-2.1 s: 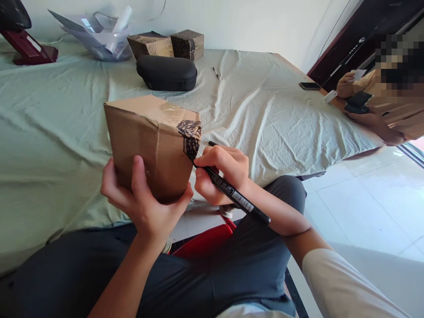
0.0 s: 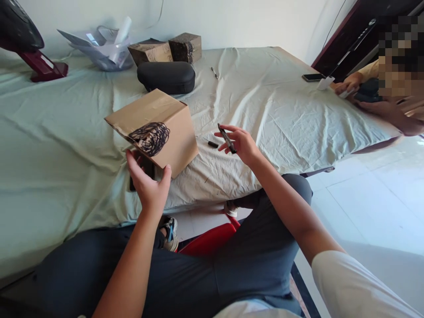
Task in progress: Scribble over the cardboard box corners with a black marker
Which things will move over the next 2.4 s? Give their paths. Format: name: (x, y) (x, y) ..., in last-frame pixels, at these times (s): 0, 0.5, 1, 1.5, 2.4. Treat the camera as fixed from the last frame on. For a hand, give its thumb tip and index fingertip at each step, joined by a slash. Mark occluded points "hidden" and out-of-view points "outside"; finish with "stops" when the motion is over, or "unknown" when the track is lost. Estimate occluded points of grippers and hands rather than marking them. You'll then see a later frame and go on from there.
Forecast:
black marker: (227, 139) (230, 152) (230, 150) (227, 149) (224, 142)
left hand: (167, 168)/(127, 148) (160, 174)/(141, 153) (149, 176)/(135, 156) (146, 175)/(129, 154) (153, 175)/(132, 167)
right hand: (225, 132)/(219, 128) (226, 153)/(223, 146) (231, 154)/(226, 152) (214, 147)/(215, 143) (215, 141)/(212, 139)

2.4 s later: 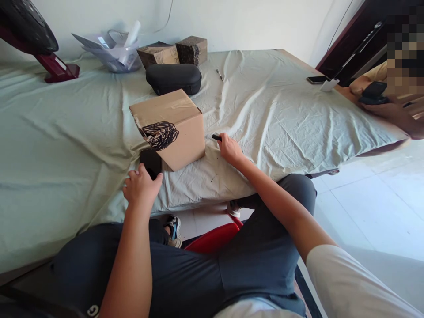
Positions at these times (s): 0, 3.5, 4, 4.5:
cardboard box with scribbled corner: (169, 129) hidden (195, 151) (188, 149)
black marker: (229, 143) (236, 150) stops
black smartphone: (150, 165) (138, 170) stops
left hand: (161, 173)/(141, 165) (156, 157)/(144, 159) (168, 183)/(165, 147) (160, 169)/(164, 153)

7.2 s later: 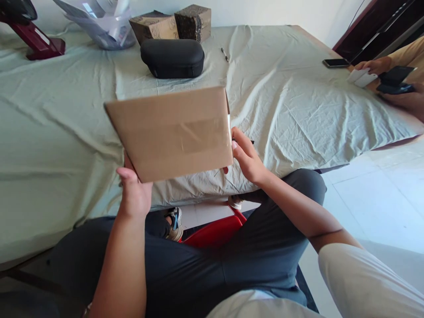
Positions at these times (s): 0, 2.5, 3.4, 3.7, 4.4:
cardboard box with scribbled corner: (174, 134) (191, 137) (191, 128) (192, 125) (193, 130)
left hand: (116, 165)/(154, 136) (159, 151)/(188, 151) unknown
right hand: (227, 139)/(226, 148) (219, 168)/(205, 123) unknown

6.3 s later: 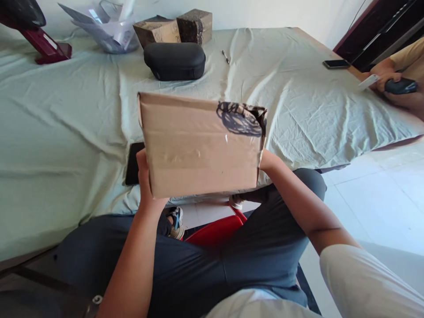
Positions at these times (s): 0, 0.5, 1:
cardboard box with scribbled corner: (202, 144) (157, 121) (184, 131)

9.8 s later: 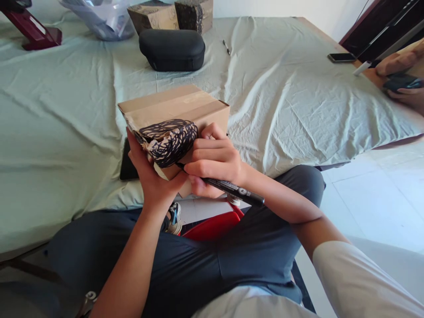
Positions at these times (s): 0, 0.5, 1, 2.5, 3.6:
black marker: (224, 185) (220, 195) (220, 204) (240, 145) (234, 134)
black marker cap: hidden hidden (222, 131) (222, 131) (222, 122)
right hand: (180, 176)/(184, 172) (175, 185)/(180, 181) (176, 187)/(182, 184) (236, 146)/(233, 139) (225, 128)/(224, 129)

